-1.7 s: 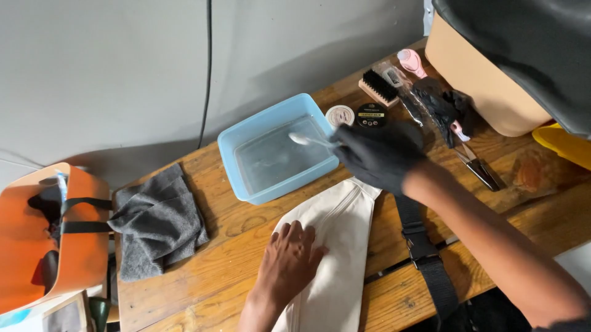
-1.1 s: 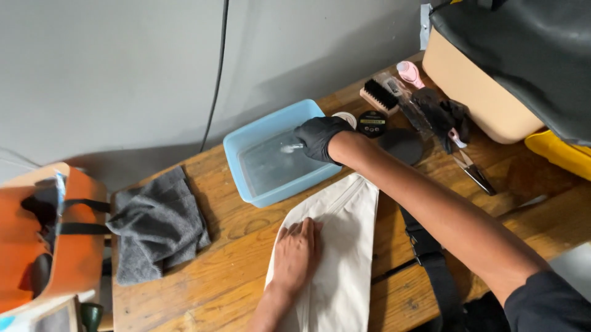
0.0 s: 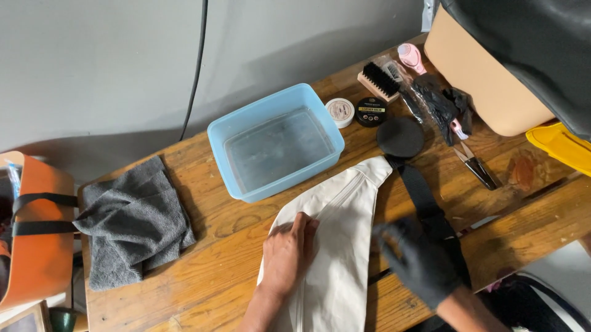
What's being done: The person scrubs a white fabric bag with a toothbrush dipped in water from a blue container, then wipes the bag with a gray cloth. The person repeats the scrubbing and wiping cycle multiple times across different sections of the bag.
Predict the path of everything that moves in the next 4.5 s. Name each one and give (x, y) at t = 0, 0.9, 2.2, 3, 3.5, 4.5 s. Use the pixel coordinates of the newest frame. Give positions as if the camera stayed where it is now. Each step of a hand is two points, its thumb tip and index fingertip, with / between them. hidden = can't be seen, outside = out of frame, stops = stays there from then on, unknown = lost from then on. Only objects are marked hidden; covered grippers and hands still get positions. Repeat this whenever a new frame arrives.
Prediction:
clear toothbrush: hidden (377, 223) (397, 209) (373, 225) (357, 236) (362, 236)
right hand: (382, 246)/(376, 234) (382, 233)/(376, 217) (408, 223)/(404, 210) (375, 241)/(368, 228) (368, 248)/(359, 235) (372, 252)/(364, 239)

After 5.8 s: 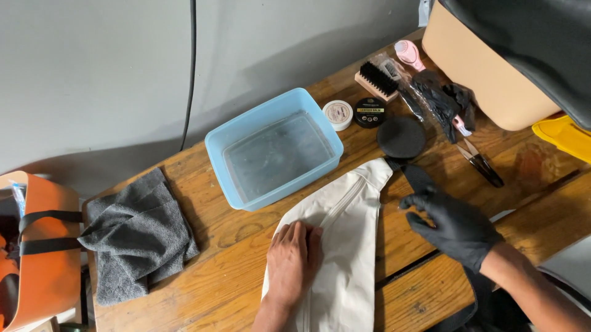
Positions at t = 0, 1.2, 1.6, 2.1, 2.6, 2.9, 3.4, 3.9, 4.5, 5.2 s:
clear toothbrush: (397, 207) (354, 157) (279, 140) (293, 129) (331, 131) (334, 138) (355, 163) (362, 254) (354, 241) (374, 234)
white fabric sling bag: (331, 252) (330, 255) (328, 259) (317, 249) (326, 227) (326, 228) (325, 245) (317, 259) stops
left hand: (317, 230)/(310, 240) (318, 230)/(309, 239) (316, 229)/(310, 236) (301, 221)/(291, 229) (305, 226)/(301, 227) (311, 225)/(303, 229) (309, 227)/(304, 227) (308, 232)/(303, 233) (310, 234)/(304, 234) (311, 241)/(305, 234)
right hand: (409, 220)/(402, 207) (369, 162)/(372, 164) (289, 137)/(287, 139) (305, 131)/(308, 133) (344, 131)/(348, 126) (345, 130)/(354, 137) (382, 172)/(368, 163) (378, 264)/(369, 254) (371, 257)/(364, 247) (386, 241)/(376, 233)

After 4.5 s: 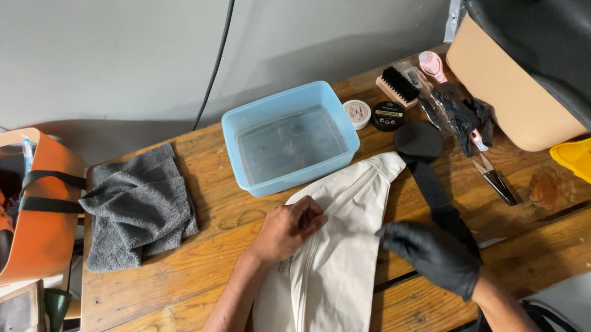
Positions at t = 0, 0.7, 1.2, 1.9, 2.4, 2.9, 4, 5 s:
clear toothbrush: (368, 232) (388, 228) (376, 253) (373, 230) (356, 248) (348, 203) (350, 204) (371, 186)
right hand: (383, 249)/(377, 240) (400, 235)/(391, 226) (388, 258)/(379, 252) (389, 240)/(380, 234) (373, 248)/(362, 239) (357, 197)/(361, 190) (357, 203)/(363, 196) (380, 185)/(380, 177)

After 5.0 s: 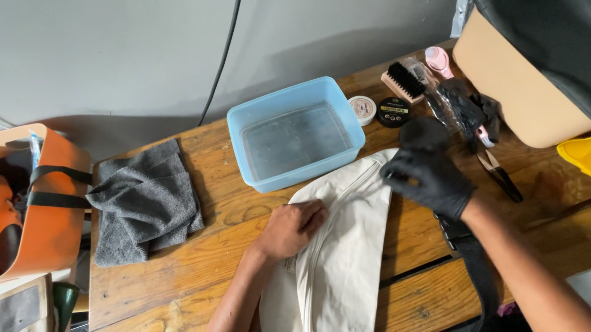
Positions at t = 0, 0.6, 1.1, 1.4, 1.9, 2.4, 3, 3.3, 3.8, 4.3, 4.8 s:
clear toothbrush: (375, 184) (385, 175) (398, 160) (354, 208) (375, 179) (360, 206) (376, 205) (376, 211) (363, 258) (384, 229) (405, 219)
right hand: (384, 182)/(384, 175) (390, 173)/(391, 166) (402, 159)/(402, 146) (364, 203)/(366, 196) (383, 175)/(385, 169) (368, 205)/(368, 198) (385, 218)/(382, 208) (387, 223)/(381, 215) (377, 265)/(370, 246) (395, 238)/(388, 221) (419, 239)/(410, 234)

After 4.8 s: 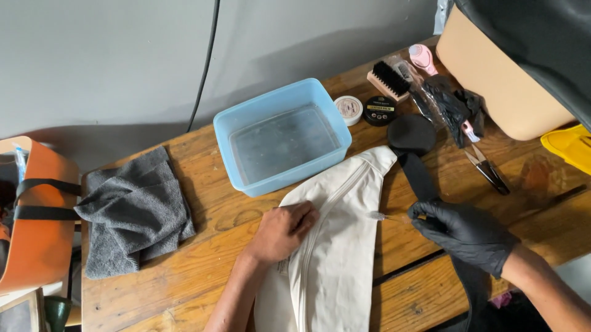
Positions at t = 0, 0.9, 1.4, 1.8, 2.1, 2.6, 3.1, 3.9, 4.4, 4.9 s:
clear toothbrush: (397, 218) (270, 132) (318, 129) (353, 138) (377, 166) (392, 233) (387, 237) (397, 235) (395, 245) (384, 256)
right hand: (411, 237)/(402, 233) (284, 136)/(283, 126) (333, 151)/(333, 123) (375, 152)/(363, 126) (405, 182)/(390, 169) (409, 246)/(397, 233) (407, 250)/(392, 235) (416, 250)/(399, 233) (415, 256)/(396, 243) (399, 262)/(387, 255)

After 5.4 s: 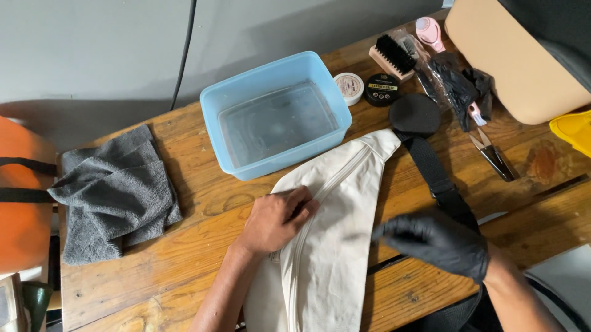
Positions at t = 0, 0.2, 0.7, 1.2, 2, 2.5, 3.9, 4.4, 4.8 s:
clear toothbrush: (371, 236) (369, 250) (375, 226) (387, 237) (392, 257) (395, 255) (385, 216) (374, 229) (316, 133)
right hand: (384, 245)/(371, 236) (386, 255)/(373, 249) (388, 235)/(377, 230) (404, 245)/(392, 240) (408, 264)/(395, 256) (414, 259)/(403, 251) (396, 225)/(385, 213) (393, 235)/(383, 224) (338, 142)/(334, 135)

